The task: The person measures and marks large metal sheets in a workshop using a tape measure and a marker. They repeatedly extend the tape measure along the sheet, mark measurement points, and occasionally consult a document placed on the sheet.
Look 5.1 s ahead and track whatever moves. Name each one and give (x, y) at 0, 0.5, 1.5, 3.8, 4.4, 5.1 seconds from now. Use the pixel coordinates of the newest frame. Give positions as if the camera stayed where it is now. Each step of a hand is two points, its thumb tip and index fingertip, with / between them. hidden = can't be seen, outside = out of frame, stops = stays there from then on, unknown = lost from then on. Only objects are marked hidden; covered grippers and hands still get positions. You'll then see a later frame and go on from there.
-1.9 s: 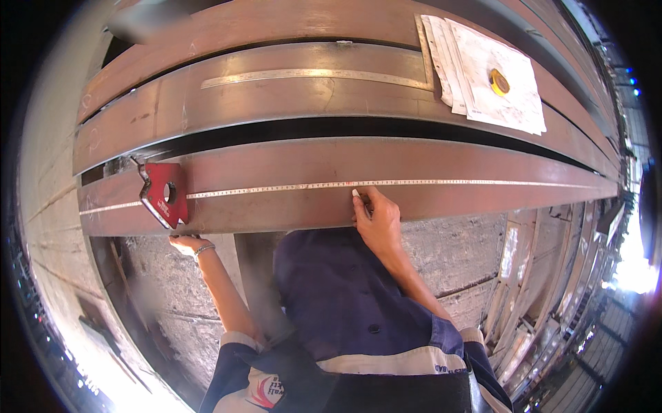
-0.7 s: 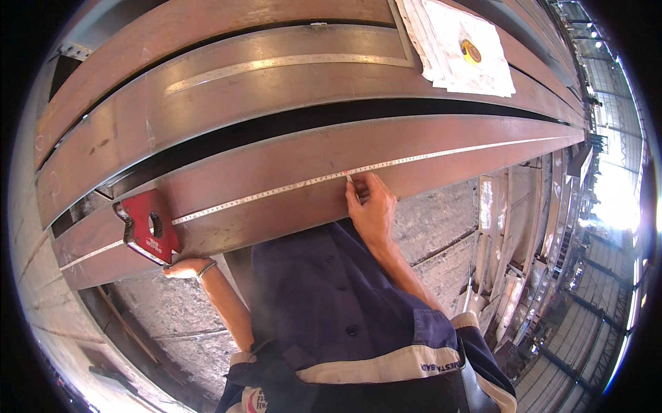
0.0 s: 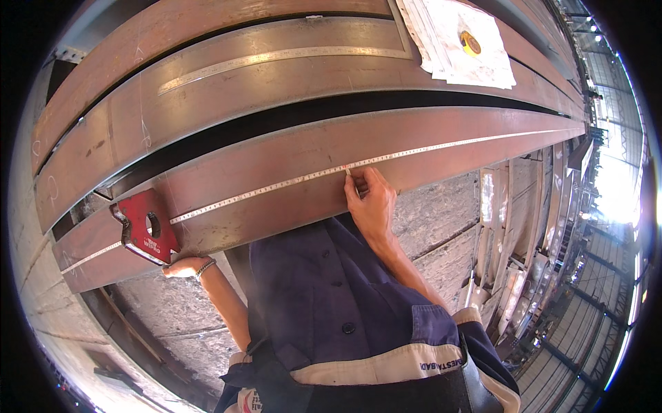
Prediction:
yellow tape measure: (470, 43) (470, 43) (470, 43) (458, 38) (436, 80) (446, 157)
left hand: (160, 268)/(162, 248) (161, 266)/(162, 246) (160, 266)/(160, 247) (164, 301)/(163, 299) (263, 191)/(241, 181) (202, 198)/(186, 180)
right hand: (349, 178)/(354, 176) (349, 174)/(352, 173) (350, 178)/(353, 172) (446, 44)/(452, 35) (430, 97)/(435, 69) (421, 158)/(422, 118)

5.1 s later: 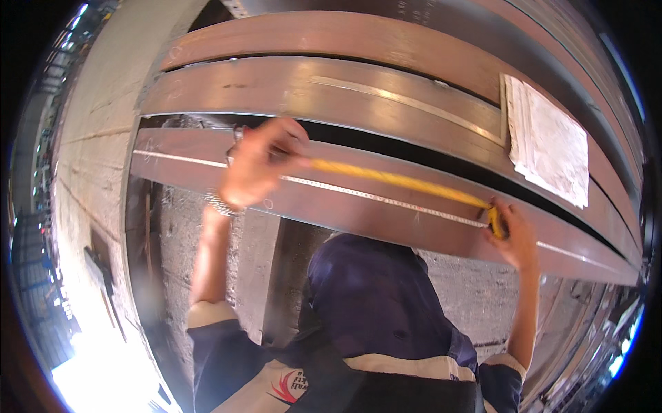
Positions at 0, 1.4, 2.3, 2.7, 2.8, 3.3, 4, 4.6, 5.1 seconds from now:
yellow tape measure: (498, 222) (487, 258) (471, 226) (469, 228) (471, 227) (479, 224) (478, 219) (469, 224) (468, 222)
left hand: (311, 160)/(308, 143) (284, 167)/(281, 164) (267, 175)/(267, 171) (264, 175)/(266, 169) (263, 175)/(266, 168) (259, 171)/(263, 166) (261, 171)/(263, 170) (259, 178)/(263, 165) (260, 177)/(264, 165)
right hand: (481, 231)/(494, 197) (482, 254)/(490, 247) (463, 226)/(473, 216) (459, 230)/(471, 219) (459, 229)/(471, 219) (463, 219)/(468, 221) (459, 213)/(467, 216) (454, 223)/(465, 220) (455, 223)/(465, 217)

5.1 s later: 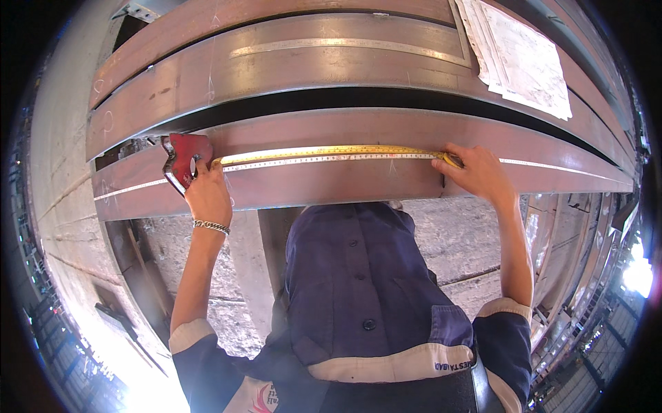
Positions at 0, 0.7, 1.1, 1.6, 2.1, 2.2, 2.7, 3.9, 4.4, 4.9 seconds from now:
left hand: (213, 176)/(213, 162) (215, 181)/(217, 164) (223, 191)/(218, 165) (224, 194)/(219, 166) (223, 197)/(219, 165) (222, 196)/(219, 164) (214, 185)/(213, 166) (218, 189)/(217, 175) (214, 190)/(217, 171) (209, 193)/(215, 171)

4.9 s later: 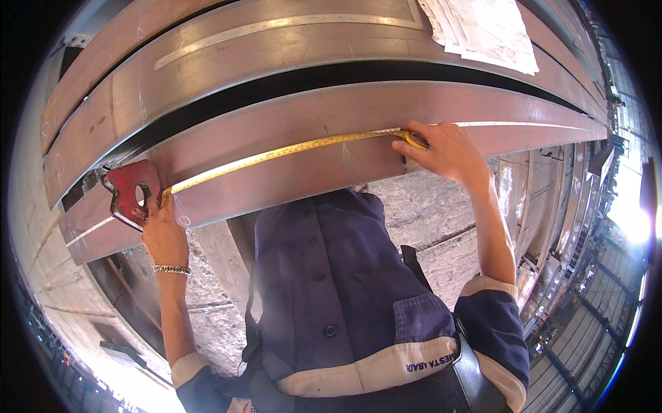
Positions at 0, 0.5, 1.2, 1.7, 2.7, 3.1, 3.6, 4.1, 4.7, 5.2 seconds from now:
left hand: (166, 215)/(166, 190) (165, 215)/(166, 190) (177, 211)/(173, 192) (179, 214)/(173, 193) (165, 217)/(166, 191) (165, 217)/(165, 190) (165, 213)/(166, 190) (169, 210)/(168, 191) stops

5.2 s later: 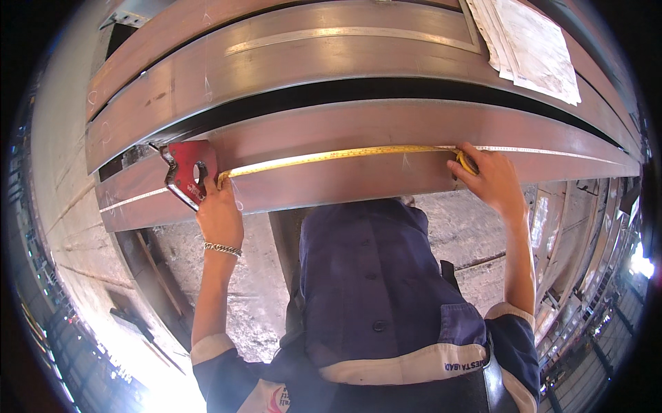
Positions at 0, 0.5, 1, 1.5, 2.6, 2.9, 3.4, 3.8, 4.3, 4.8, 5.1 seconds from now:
yellow tape measure: (467, 162) (467, 162) (466, 162) (535, 193) (494, 137) (435, 50) (444, 45) stops
left hand: (224, 197)/(223, 178) (221, 197)/(221, 175) (219, 198)/(223, 173) (146, 147)/(155, 149) (357, 180)/(359, 169) (333, 171)/(336, 160) (366, 163)/(369, 157) (422, 162)/(425, 157) (445, 147)/(443, 141) (446, 153)/(442, 145) (446, 157)/(440, 150)
right hand: (453, 164)/(462, 150) (451, 163)/(461, 150) (449, 164)/(458, 148) (496, 195)/(509, 160) (478, 142)/(494, 119) (426, 67)/(434, 38) (522, 125)/(531, 120) (490, 240)/(493, 243) (432, 290)/(430, 292) (544, 206)/(536, 207) (551, 170)/(552, 176)

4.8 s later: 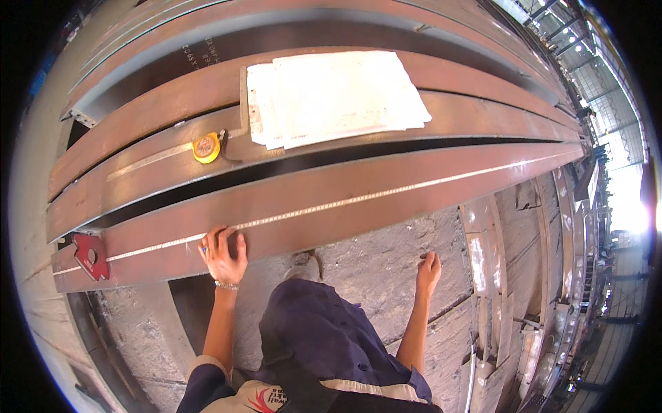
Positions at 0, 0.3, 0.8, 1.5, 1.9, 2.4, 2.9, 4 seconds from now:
white chalk marker stick: hidden (422, 219) (409, 221) (408, 224) (409, 220) (412, 214) (331, 287) (206, 276)
left hand: (239, 236)/(231, 230) (239, 240)/(229, 234) (238, 244)/(229, 237) (238, 243)/(228, 237) (241, 244)/(231, 236) (264, 235)/(250, 226) (303, 296)/(308, 292) (143, 251)/(143, 259)
right hand: (428, 254)/(421, 258) (404, 214)/(414, 219) (390, 236)/(405, 219) (389, 236)/(405, 218) (392, 234)/(409, 213) (409, 193)/(399, 198) (312, 290)/(305, 289) (201, 272)/(204, 269)

